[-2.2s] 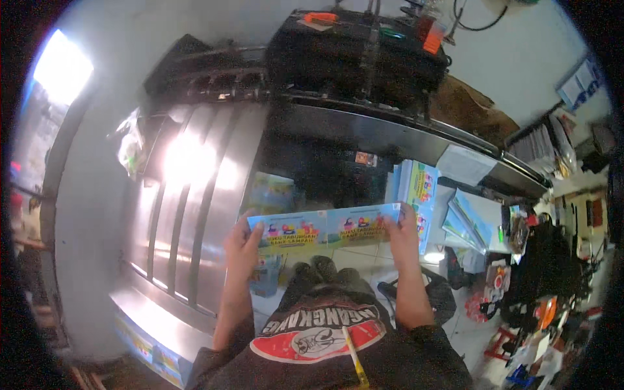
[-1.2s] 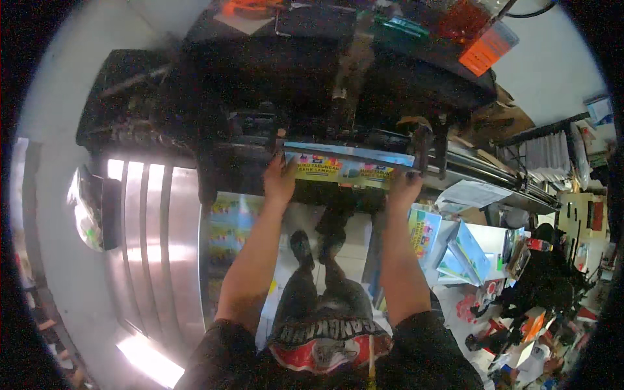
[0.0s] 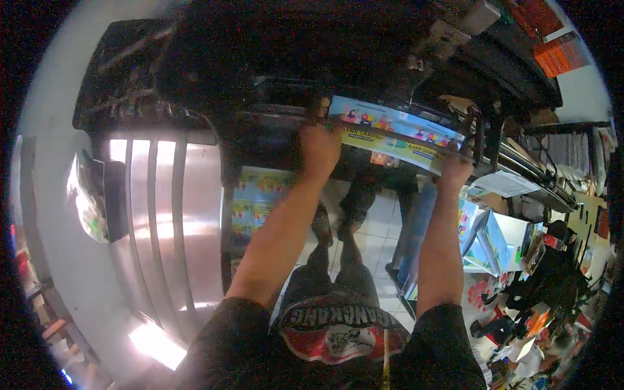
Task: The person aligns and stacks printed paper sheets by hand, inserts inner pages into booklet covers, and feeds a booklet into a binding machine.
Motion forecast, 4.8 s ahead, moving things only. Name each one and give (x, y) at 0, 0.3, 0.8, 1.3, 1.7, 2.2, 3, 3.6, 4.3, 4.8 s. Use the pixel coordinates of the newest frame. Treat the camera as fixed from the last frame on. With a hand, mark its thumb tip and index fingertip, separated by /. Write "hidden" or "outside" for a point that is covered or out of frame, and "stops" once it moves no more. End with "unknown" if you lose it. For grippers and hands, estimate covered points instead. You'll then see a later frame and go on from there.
blue and yellow printed booklet: (392, 136) (394, 135) (393, 133) (394, 134) (394, 134) (395, 135) (393, 135) (395, 134) (395, 135) (407, 138)
left hand: (337, 128)/(326, 113) (342, 121)/(324, 107) (339, 123)/(323, 106) (338, 122)/(324, 121) (341, 122)/(322, 103) (341, 122)/(326, 125) (343, 120)/(325, 118) (342, 123)/(326, 110) (340, 125)/(324, 108) (351, 128)/(341, 122)

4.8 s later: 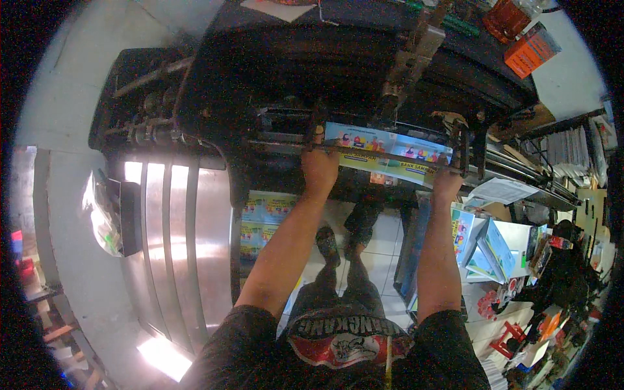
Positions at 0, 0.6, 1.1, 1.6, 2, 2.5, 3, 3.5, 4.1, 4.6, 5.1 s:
blue and yellow printed booklet: (388, 154) (343, 195) (365, 226) (335, 256) (342, 281) (268, 292) (274, 257) (431, 296) (386, 278) (376, 181) (377, 161)
small green utility cutter: (456, 23) (456, 23) (456, 23) (456, 23) (456, 23) (447, 15) (586, 264) (548, 363) hidden hidden hidden
left hand: (336, 152)/(327, 147) (276, 154)/(274, 142) (319, 154)/(315, 146) (304, 203)/(309, 194) (271, 255)/(275, 247) (179, 311)/(180, 292) (165, 247)/(176, 227) (350, 293)/(347, 275) (284, 265)/(287, 249) (319, 170)/(311, 166) (317, 159)/(313, 152)
right hand: (436, 156)/(444, 152) (400, 221)/(411, 207) (412, 274)/(425, 258) (427, 357)/(438, 325) outside (457, 35)/(447, 19) (578, 268)/(587, 264) (540, 362)/(539, 361) (449, 277)/(469, 250) (428, 181)/(435, 177) (431, 163)/(430, 157)

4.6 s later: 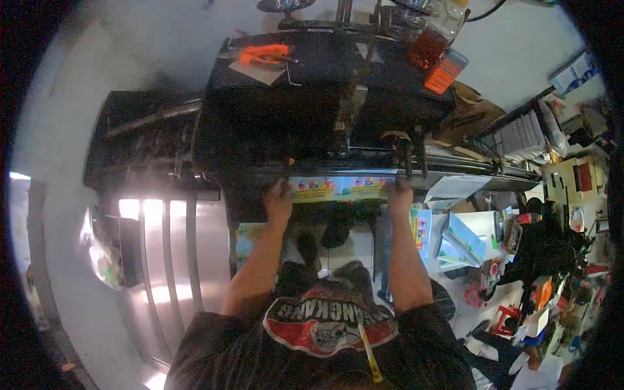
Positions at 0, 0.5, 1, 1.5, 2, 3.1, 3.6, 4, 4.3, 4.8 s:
blue and yellow printed booklet: (341, 188) (341, 171) (347, 169) (341, 168) (340, 167) (343, 168) (343, 167) (344, 168) (349, 168) (342, 168)
left hand: (291, 183)/(284, 180) (289, 175)/(285, 169) (295, 171)/(291, 166) (287, 168)/(282, 165) (288, 175)/(283, 164) (295, 178)/(287, 164) (293, 179)/(286, 167) (294, 180)/(288, 166) (300, 176)/(293, 163) (294, 177)/(286, 167)
right hand: (389, 183)/(395, 179) (390, 168)/(389, 163) (405, 169)/(400, 164) (396, 166)/(392, 165) (388, 168)/(390, 160) (396, 168)/(397, 162) (398, 167)/(399, 160) (396, 168)/(398, 161) (400, 171)/(401, 165) (399, 167)/(394, 163)

